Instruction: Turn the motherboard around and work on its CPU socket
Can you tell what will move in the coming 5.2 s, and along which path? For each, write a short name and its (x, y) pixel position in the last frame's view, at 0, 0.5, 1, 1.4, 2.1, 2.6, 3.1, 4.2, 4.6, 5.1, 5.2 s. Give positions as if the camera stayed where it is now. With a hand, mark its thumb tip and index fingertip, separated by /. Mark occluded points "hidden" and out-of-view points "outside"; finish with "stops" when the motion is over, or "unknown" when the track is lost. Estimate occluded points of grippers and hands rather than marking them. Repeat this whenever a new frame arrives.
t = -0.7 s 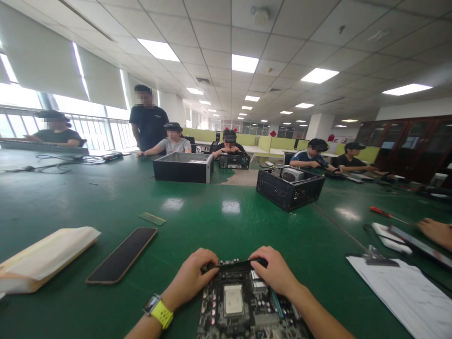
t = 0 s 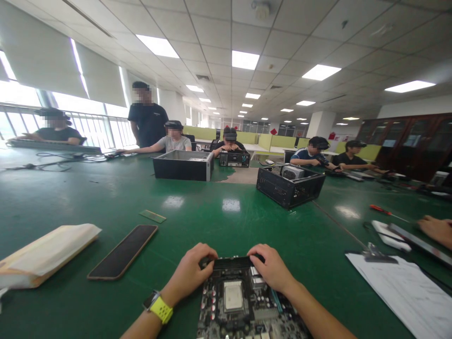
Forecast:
black computer motherboard: (247, 299) (247, 300) (247, 300) (247, 300) (246, 299) (254, 288) (285, 230) (243, 291) stops
left hand: (211, 263)/(217, 264) (207, 260)/(215, 257) (209, 262)/(216, 257) (209, 260)/(214, 256) (206, 250)/(210, 250) (205, 250)/(209, 250) (207, 251)/(211, 252) (213, 257)/(218, 252) (211, 255)/(214, 258) (211, 255)/(214, 256) (210, 252)/(214, 253)
right hand: (253, 257)/(248, 259) (255, 255)/(250, 258) (255, 256)/(250, 259) (254, 256)/(249, 259) (244, 264)/(243, 254) (203, 323)/(207, 311) (264, 245)/(266, 246) (251, 252)/(246, 253) (250, 252)/(243, 252) (247, 251)/(245, 248) (240, 256)/(239, 251)

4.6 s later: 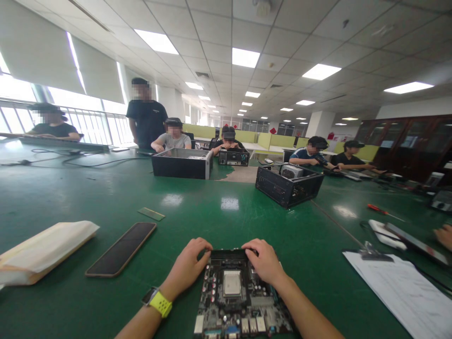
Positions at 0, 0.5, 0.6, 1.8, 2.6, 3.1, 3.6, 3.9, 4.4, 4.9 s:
black computer motherboard: (242, 288) (241, 289) (242, 289) (292, 229) (240, 287) (239, 298) stops
left hand: (209, 253)/(212, 255) (210, 253)/(213, 254) (209, 250)/(213, 251) (207, 247)/(208, 251) (212, 261)/(217, 242) (207, 260)/(211, 261) (205, 261)/(210, 261) (204, 262)/(209, 262) (202, 260)/(208, 260) (204, 251)/(208, 259)
right hand: (248, 250)/(242, 250) (246, 249)/(243, 246) (239, 254)/(238, 249) (272, 235)/(274, 239) (250, 253)/(248, 248) (247, 259)/(242, 259) (247, 259)/(240, 259) stops

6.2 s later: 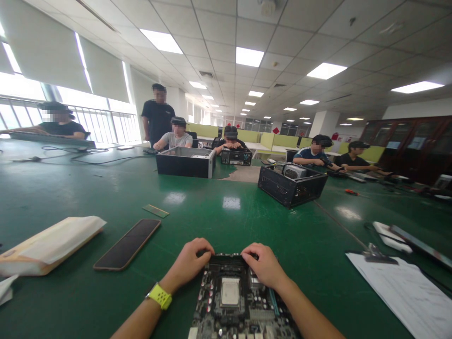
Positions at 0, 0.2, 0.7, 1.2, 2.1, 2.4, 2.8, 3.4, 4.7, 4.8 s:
black computer motherboard: (241, 296) (241, 295) (241, 295) (242, 295) (284, 242) (275, 258) (258, 275) (256, 290) stops
left hand: (208, 253)/(213, 258) (209, 250)/(213, 257) (206, 257)/(212, 258) (208, 247)/(210, 253) (209, 245)/(209, 251) (209, 244)/(210, 252) (222, 261)/(225, 247) (217, 260)/(219, 261) stops
right hand: (244, 254)/(242, 260) (244, 254)/(242, 259) (244, 255)/(241, 259) (222, 275)/(225, 263) (249, 244)/(255, 240) (238, 259)/(241, 267) (256, 245)/(252, 231) (259, 253)/(254, 253) (256, 251)/(252, 251) (256, 250)/(251, 250)

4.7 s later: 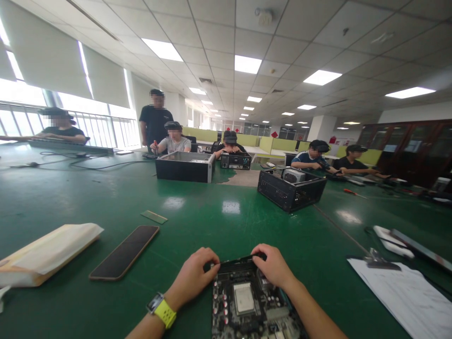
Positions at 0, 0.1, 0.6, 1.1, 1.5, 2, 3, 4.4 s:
black computer motherboard: (256, 300) (256, 300) (256, 300) (256, 301) (256, 301) (255, 301) (255, 299) (285, 235)
left hand: (218, 265)/(219, 270) (218, 264)/(219, 269) (219, 264)/(219, 269) (219, 268)/(221, 272) (219, 266)/(220, 271) (219, 268)/(220, 271) (218, 269)/(220, 272) (215, 255)/(216, 258)
right hand: (257, 258)/(252, 258) (257, 257)/(252, 257) (258, 260)/(252, 261) (257, 262)/(251, 262) (257, 262)/(251, 262) (257, 262)/(251, 262) (257, 261)/(251, 261) (260, 248)/(267, 237)

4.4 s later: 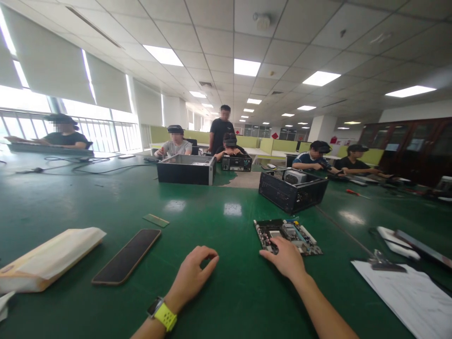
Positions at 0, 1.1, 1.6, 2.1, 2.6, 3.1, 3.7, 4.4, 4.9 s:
black computer motherboard: (287, 237) (255, 294) (243, 317) (243, 316) (252, 310) (298, 241) (252, 294) (246, 307) (246, 308)
left hand: (217, 258)/(218, 261) (225, 278)/(228, 248) (215, 277)/(219, 276) (217, 271)/(220, 267) (214, 256)/(215, 259) (215, 256)/(215, 257) (222, 275)/(224, 248) (217, 269)/(219, 271) (216, 267)/(218, 270)
right hand: (262, 251)/(269, 240) (259, 259)/(254, 257) (248, 276)/(243, 279) (244, 274)/(242, 269) (199, 333)/(207, 307) (272, 247)/(273, 245) (235, 284)/(233, 268) (256, 266)/(249, 267) (256, 266)/(248, 265)

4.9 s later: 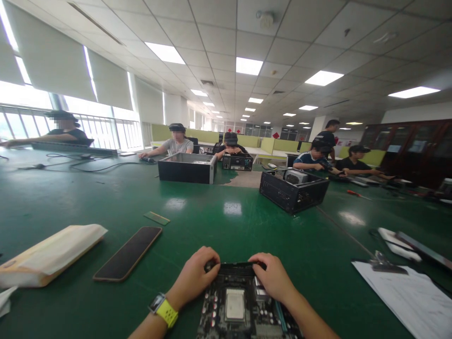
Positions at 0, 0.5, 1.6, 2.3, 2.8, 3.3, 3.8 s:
black computer motherboard: (246, 307) (247, 307) (254, 299) (296, 243) (254, 287) (245, 307) (243, 316)
left hand: (217, 265)/(219, 269) (216, 268)/(219, 269) (206, 252)/(211, 250) (210, 253)/(214, 252) (220, 269)/(225, 245) (217, 272)/(225, 264) (216, 274)/(220, 272)
right hand: (257, 265)/(248, 264) (258, 269)/(248, 268) (196, 329)/(199, 306) (268, 251)/(270, 246) (252, 254)/(256, 236) (250, 271)/(243, 266) (250, 276)/(244, 277)

